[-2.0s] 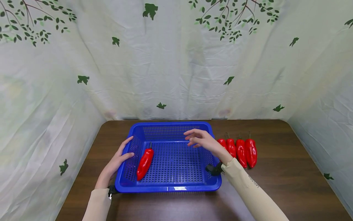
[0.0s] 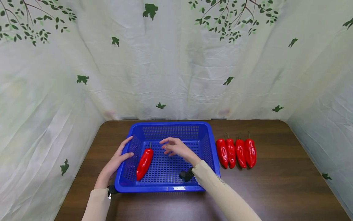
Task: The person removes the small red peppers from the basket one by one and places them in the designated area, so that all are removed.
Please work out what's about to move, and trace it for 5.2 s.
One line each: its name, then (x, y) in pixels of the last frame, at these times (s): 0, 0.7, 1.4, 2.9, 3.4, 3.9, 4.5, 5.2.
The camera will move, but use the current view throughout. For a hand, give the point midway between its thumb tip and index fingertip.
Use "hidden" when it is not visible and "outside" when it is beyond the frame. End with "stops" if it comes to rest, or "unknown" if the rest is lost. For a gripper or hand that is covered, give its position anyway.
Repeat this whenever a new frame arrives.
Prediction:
small red pepper: (145, 163) (145, 163) (145, 163) (145, 166) (148, 162) (154, 159) (160, 158) (169, 154)
right hand: (157, 145) (148, 151) (143, 154) (142, 158) (144, 153) (147, 150) (152, 147) (161, 143)

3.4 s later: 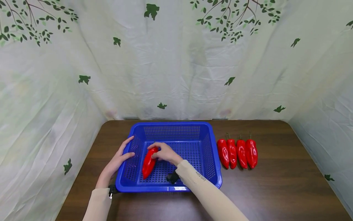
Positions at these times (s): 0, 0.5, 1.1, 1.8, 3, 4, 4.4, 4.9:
small red pepper: (149, 162) (155, 159) (161, 158) (170, 154) (182, 151) (194, 148) (197, 147) (202, 146)
right hand: (145, 153) (148, 150) (153, 148) (162, 143) (174, 138) (187, 136) (191, 135) (196, 134)

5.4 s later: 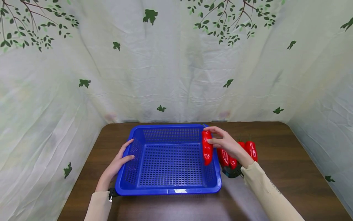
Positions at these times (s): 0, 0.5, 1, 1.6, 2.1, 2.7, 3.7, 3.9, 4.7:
small red pepper: (207, 147) (214, 147) (221, 146) (228, 148) (234, 149) (242, 149) (253, 150) (256, 150) (262, 153)
right hand: (200, 135) (208, 134) (215, 134) (223, 135) (228, 136) (236, 136) (247, 137) (249, 137) (256, 141)

